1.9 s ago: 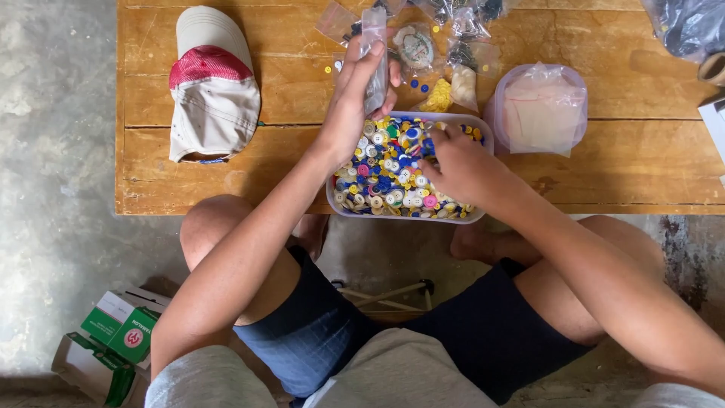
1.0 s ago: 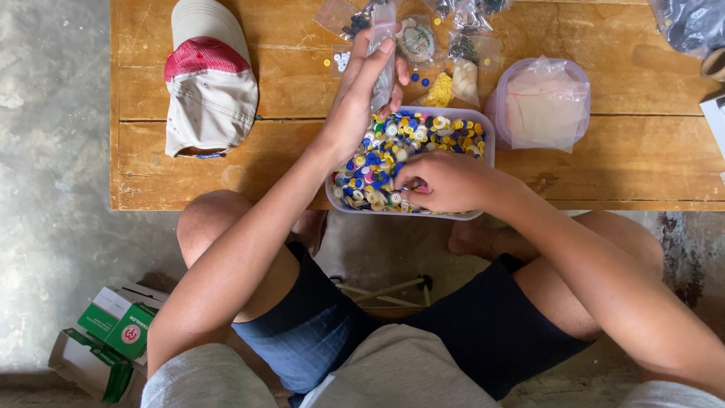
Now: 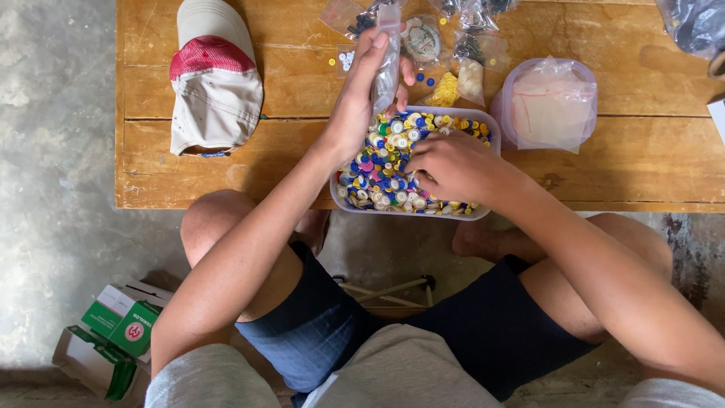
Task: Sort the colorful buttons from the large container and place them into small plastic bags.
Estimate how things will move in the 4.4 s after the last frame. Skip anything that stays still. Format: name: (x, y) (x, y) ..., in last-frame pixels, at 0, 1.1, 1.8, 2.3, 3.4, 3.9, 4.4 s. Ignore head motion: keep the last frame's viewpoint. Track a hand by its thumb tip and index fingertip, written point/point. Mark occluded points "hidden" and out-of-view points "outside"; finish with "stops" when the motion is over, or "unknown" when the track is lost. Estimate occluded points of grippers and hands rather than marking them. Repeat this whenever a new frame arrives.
small clear zip bag of white buttons: (387, 59) (400, 67) (393, 63) (403, 65) (397, 61) (394, 58) (389, 52)
left hand: (381, 42)/(404, 34) (407, 51)/(399, 40) (399, 42)/(391, 39) (412, 51)/(422, 38) (409, 50)/(411, 43) (390, 36)/(407, 35) (364, 29)/(411, 31)
right hand: (419, 174)/(408, 174) (405, 162)/(374, 155) (421, 211)/(433, 148) (427, 164)/(425, 132) (375, 176)/(347, 165) (419, 175)/(423, 166) (449, 142)/(458, 129)

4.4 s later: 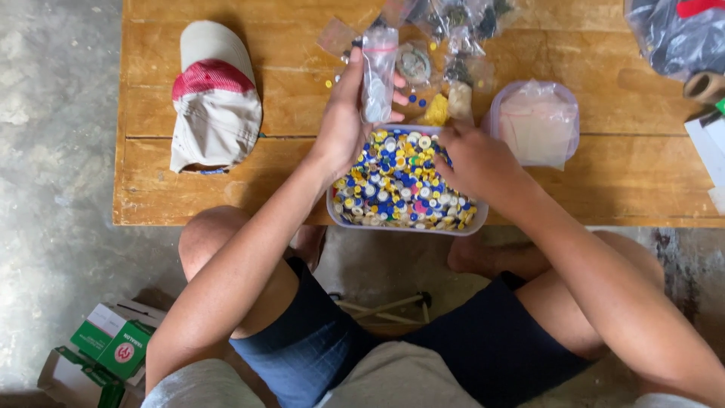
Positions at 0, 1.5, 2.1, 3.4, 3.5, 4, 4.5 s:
small clear zip bag of white buttons: (378, 76) (386, 90) (378, 88) (389, 149) (389, 149) (401, 152) (405, 146)
left hand: (355, 56)/(399, 58) (378, 59)/(387, 62) (365, 60)/(383, 66) (390, 148)/(387, 152) (394, 150)/(388, 154) (401, 145)/(399, 143) (404, 140)/(404, 137)
right hand: (438, 158)/(447, 146) (399, 174)/(409, 156) (444, 157)/(448, 160) (461, 177)/(463, 166) (456, 187)/(459, 178) (444, 171)/(448, 180) (443, 166)/(444, 148)

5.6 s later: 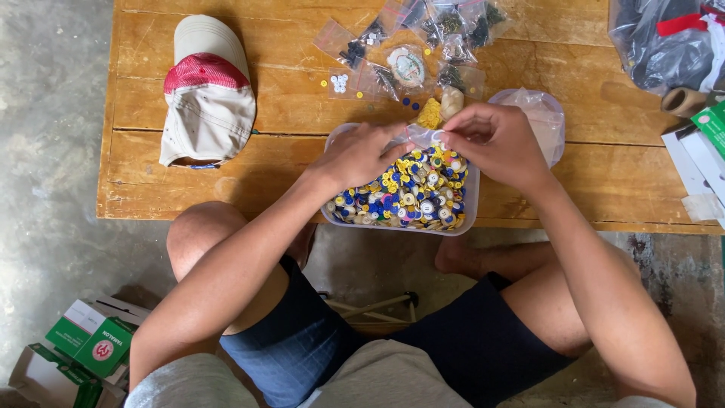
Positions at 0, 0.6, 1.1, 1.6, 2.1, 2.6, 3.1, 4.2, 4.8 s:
small clear zip bag of white buttons: (412, 138) (416, 132) (415, 96) (409, 90) (404, 86) (397, 83) (396, 83) (390, 83) (384, 84)
white button: (438, 137) (423, 134) hidden hidden hidden hidden hidden hidden hidden
left hand: (412, 148)/(410, 131) (427, 127)/(430, 122) (419, 124)/(413, 108) (405, 113)/(406, 104) (410, 103)/(393, 108) (404, 101)/(402, 89) (404, 91)/(405, 82) stops
right hand: (443, 143)/(443, 130) (429, 136)/(425, 124) (448, 109)/(445, 102) (382, 191)/(372, 183) (417, 174)/(413, 163) (398, 184)/(394, 173) (399, 167)/(393, 146) (387, 186)/(392, 175) (407, 204)/(437, 215)

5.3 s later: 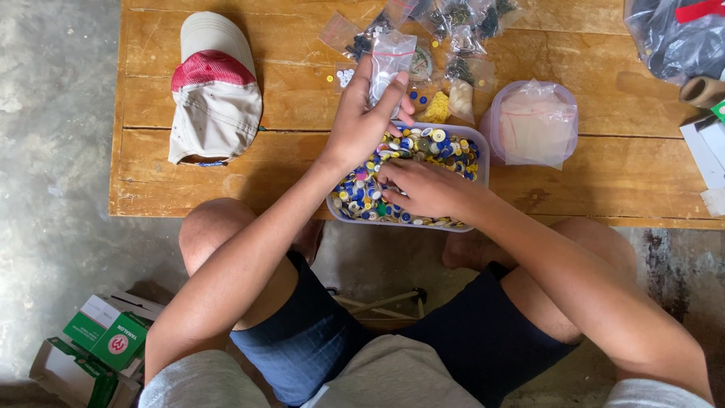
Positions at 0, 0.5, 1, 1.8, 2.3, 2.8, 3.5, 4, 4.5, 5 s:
left hand: (404, 76)/(404, 63) (403, 73)/(401, 72) (398, 79)/(400, 71) (394, 71)/(399, 68) (384, 72)/(393, 52) (404, 75)/(406, 87) stops
right hand: (385, 194)/(390, 189) (403, 156)/(392, 131) (430, 173)/(435, 177) (410, 171)/(404, 165) (433, 163)/(445, 158) (408, 166)/(408, 181) (423, 171)/(426, 169) (406, 162)/(398, 151) (411, 157)/(398, 147) (409, 176)/(420, 187)

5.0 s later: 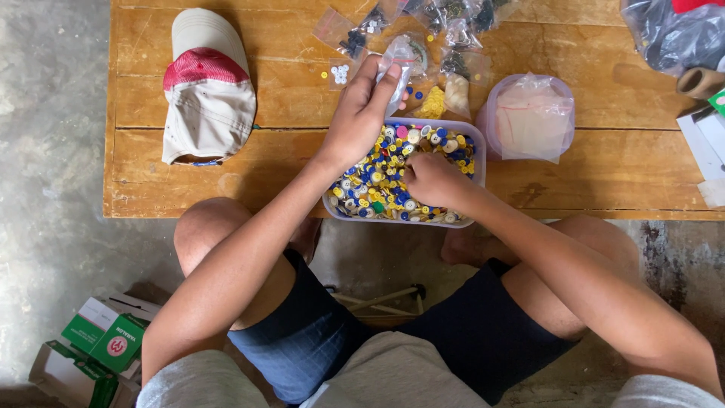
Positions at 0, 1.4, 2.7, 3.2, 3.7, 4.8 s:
small clear zip bag of white buttons: (394, 75) (385, 84) (379, 157) (385, 158) stops
left hand: (395, 70)/(404, 77) (393, 87)/(404, 93) (378, 170)/(370, 168) (381, 165)/(375, 176) (378, 176)/(374, 168) (383, 162)/(383, 141)
right hand: (406, 172)/(417, 183) (378, 198)/(367, 190) (406, 191)/(412, 186) (429, 184)/(426, 173) (435, 171)/(436, 145) (441, 168)/(456, 149)

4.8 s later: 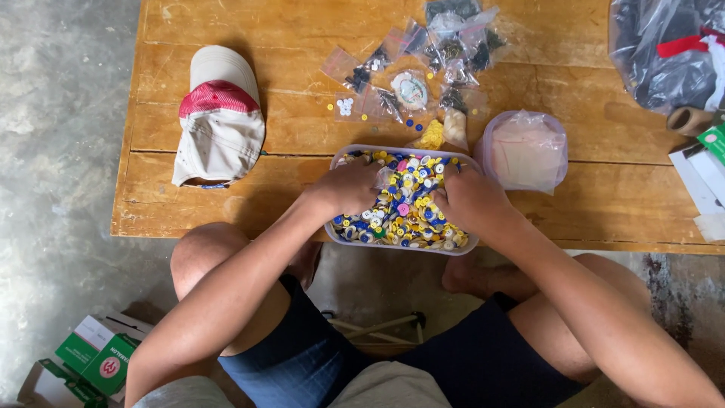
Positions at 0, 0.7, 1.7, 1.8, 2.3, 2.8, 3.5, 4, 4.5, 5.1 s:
small clear zip bag of white buttons: (382, 179) (387, 180) (386, 166) (386, 165) (385, 165) (389, 160) (387, 164) (394, 185) (379, 193) (379, 178)
left hand: (379, 186)/(380, 166) (403, 172)/(392, 170) (406, 149)/(390, 148) (403, 151)/(388, 151) (399, 154)/(393, 159) (393, 168)/(384, 181) (388, 176)/(388, 178) (390, 203)/(397, 174) (372, 222)/(381, 200) (375, 193)/(381, 173)
right hand: (435, 193)/(450, 176) (417, 190)/(430, 186) (413, 186)/(407, 171) (415, 183)/(409, 166) (429, 192)/(421, 170) (416, 208)/(409, 206) (432, 197)/(436, 195) (435, 222)/(428, 212) (416, 231)/(400, 223) (433, 214)/(428, 205)

